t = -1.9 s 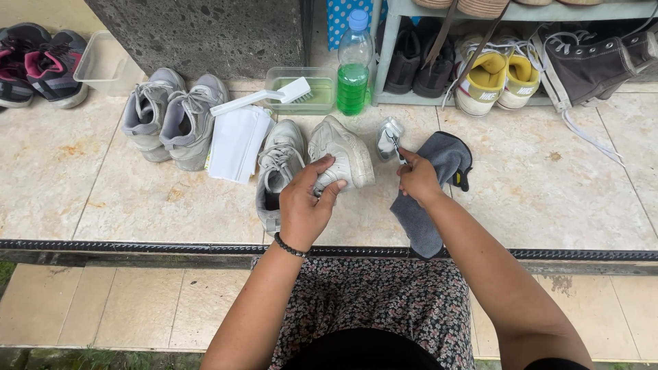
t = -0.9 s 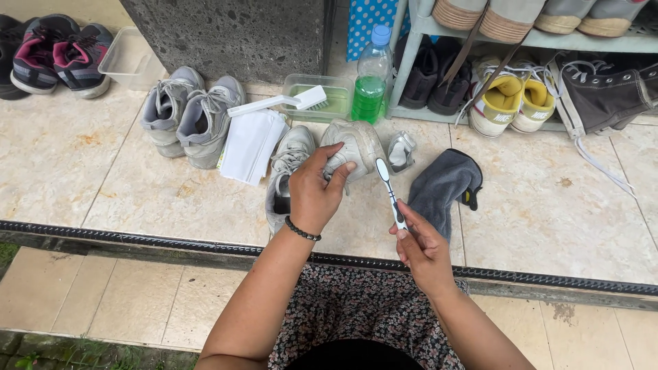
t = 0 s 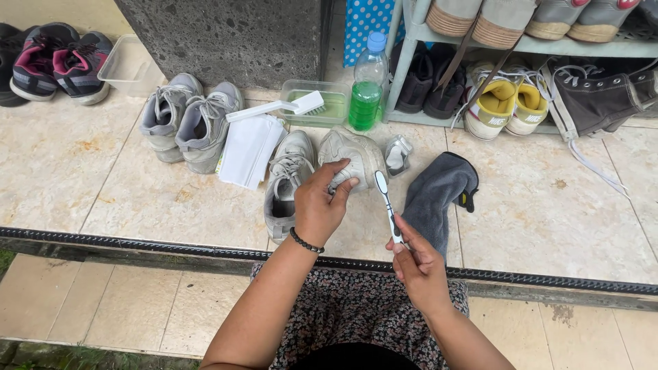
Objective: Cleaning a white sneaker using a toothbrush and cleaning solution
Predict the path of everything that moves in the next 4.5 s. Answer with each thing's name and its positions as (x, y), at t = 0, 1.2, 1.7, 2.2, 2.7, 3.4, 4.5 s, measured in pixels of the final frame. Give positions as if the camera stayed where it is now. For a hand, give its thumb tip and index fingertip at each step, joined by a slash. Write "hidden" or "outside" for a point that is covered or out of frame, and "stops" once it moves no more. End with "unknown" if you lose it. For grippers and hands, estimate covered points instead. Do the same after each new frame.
white sneaker: (352, 157) (344, 161) (341, 160) (339, 163) stops
white and black toothbrush: (391, 214) (374, 202) (377, 204) (375, 202) (405, 172) (400, 173) (395, 173)
left hand: (354, 182)/(346, 163) (350, 187)/(344, 172) (350, 191)/(345, 175) (347, 191)/(341, 175) (338, 192)/(330, 177) (341, 194)/(333, 179) (340, 196)/(332, 183)
right hand: (395, 250)/(397, 218) (381, 237)/(381, 203) (382, 240)/(384, 207) (381, 237)/(383, 206) (407, 189)/(411, 170) (401, 186)/(405, 171) (398, 189)/(400, 173)

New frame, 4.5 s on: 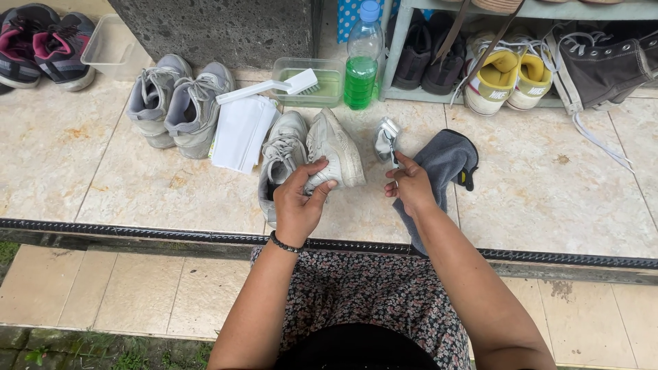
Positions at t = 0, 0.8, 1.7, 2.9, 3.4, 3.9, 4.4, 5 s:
white sneaker: (335, 150) (334, 150) (317, 139) (324, 149) (326, 150) (328, 149) stops
white and black toothbrush: (393, 154) (408, 163) (370, 200) (354, 177) (361, 187) (364, 180) (372, 204) (377, 208)
left hand: (335, 181)/(326, 166) (334, 182)/(324, 167) (318, 161)/(305, 146) (331, 178)/(320, 164) (334, 187)/(324, 170) (337, 188)/(330, 170) (337, 190)/(330, 173) (338, 192)/(331, 176)
right hand: (396, 171)/(398, 154) (415, 169)/(409, 152) (380, 229)/(377, 201) (366, 208)/(363, 181) (369, 225)/(368, 192) (369, 218)/(370, 185) (377, 242)/(378, 210) (382, 247)/(384, 215)

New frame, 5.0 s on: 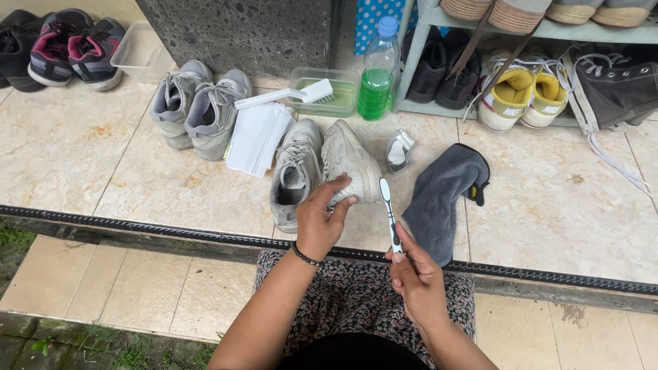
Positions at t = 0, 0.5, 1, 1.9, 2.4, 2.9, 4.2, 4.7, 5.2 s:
white sneaker: (351, 161) (350, 164) (352, 161) (353, 162) (353, 162) (359, 162) (356, 158) (354, 158) (353, 147)
white and black toothbrush: (392, 219) (390, 206) (386, 194) (389, 201) (389, 196) (403, 198) (383, 168) (383, 176) (386, 180)
left hand: (354, 200)/(349, 185) (355, 204)/(348, 189) (361, 198)/(356, 183) (360, 201)/(354, 185) (359, 194)/(354, 180) (355, 165)/(347, 145) (351, 162)/(343, 143) (347, 156)/(339, 133) (351, 174)/(337, 130)
right hand: (395, 258)/(398, 226) (393, 243)/(396, 212) (392, 228)/(393, 199) (393, 237)/(395, 208) (395, 231)/(397, 200) (410, 225)/(412, 201) (395, 192)/(392, 172) (394, 201)/(392, 181) (398, 206)/(395, 185)

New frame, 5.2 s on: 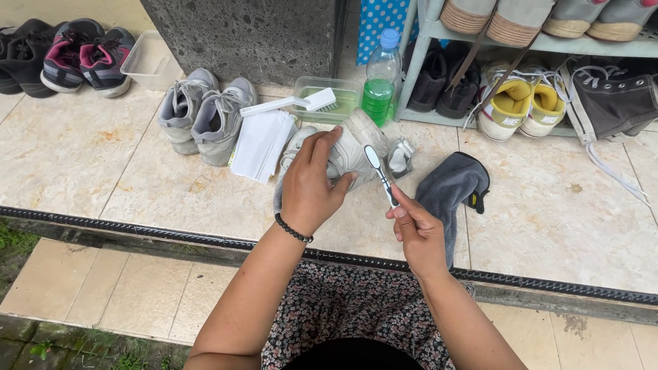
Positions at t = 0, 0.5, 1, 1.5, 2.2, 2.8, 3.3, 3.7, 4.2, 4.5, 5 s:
white sneaker: (353, 150) (350, 150) (354, 156) (358, 156) (348, 152) (358, 155) (366, 160) (366, 157) (374, 162) stops
white and black toothbrush: (386, 183) (388, 187) (392, 188) (385, 171) (387, 184) (391, 166) (393, 167) (394, 169) (398, 174) stops
left hand: (351, 176)/(337, 133) (353, 168)/(331, 139) (356, 175)/(338, 149) (358, 175)/(343, 152) (346, 168)/(327, 149) (358, 176)/(344, 153) (366, 183)/(357, 156) (365, 180)/(355, 153) (370, 185)/(366, 159) (371, 180)/(365, 154) (369, 178)/(362, 149)
right hand: (397, 208)/(394, 187) (402, 212)/(398, 191) (404, 211)/(400, 191) (399, 195)/(395, 174) (400, 208)/(397, 188) (405, 193)/(401, 172) (409, 194)/(403, 173) (410, 197)/(405, 176) (413, 202)/(408, 180) (419, 203)/(414, 182) (414, 200)/(408, 180)

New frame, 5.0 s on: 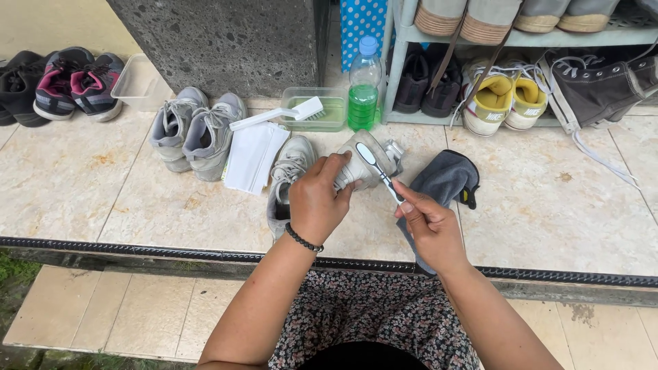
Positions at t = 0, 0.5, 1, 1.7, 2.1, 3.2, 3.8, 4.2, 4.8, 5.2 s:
white sneaker: (360, 164) (347, 178) (346, 189) (350, 192) (348, 190) stops
white and black toothbrush: (386, 179) (386, 190) (377, 208) (377, 177) (373, 175) (378, 200) (377, 209) (375, 214) (378, 204) (375, 212)
left hand: (358, 184)/(349, 157) (341, 169)/(324, 143) (336, 165)/(324, 146) (343, 171)/(330, 151) (340, 173)/(326, 154) (337, 174)/(322, 156) (331, 174)/(315, 157) stops
right hand: (404, 204)/(396, 184) (400, 216)/(395, 195) (391, 231)/(386, 212) (389, 201)/(385, 180) (387, 203)/(383, 183) (391, 226)/(387, 205) (392, 232)/(388, 212) (387, 237)/(382, 216) (392, 229)/(387, 209) (390, 233)/(383, 213)

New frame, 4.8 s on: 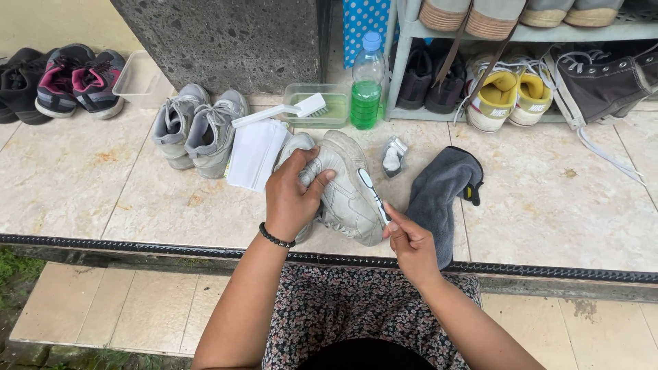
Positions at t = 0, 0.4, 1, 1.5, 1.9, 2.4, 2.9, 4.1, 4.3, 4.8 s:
white and black toothbrush: (377, 200) (374, 208) (373, 195) (368, 202) (373, 221) (376, 216) (376, 200) (411, 180) (401, 174) (397, 160)
left hand: (333, 173)/(318, 156) (332, 174)/(315, 158) (329, 176)/(311, 161) (332, 177)/(314, 162) (332, 178)/(315, 162) (329, 177)/(311, 161) (330, 177)/(311, 163) (369, 226)/(366, 234) (369, 240)/(364, 245) (373, 246)/(367, 247)
right hand: (392, 224)/(386, 205) (390, 229)/(383, 209) (389, 220)/(381, 200) (386, 224)/(379, 206) (389, 242)/(382, 224) (391, 237)/(385, 218) (391, 223)/(385, 205) (417, 201)/(417, 175) (409, 200)/(408, 174) (410, 183)/(399, 160)

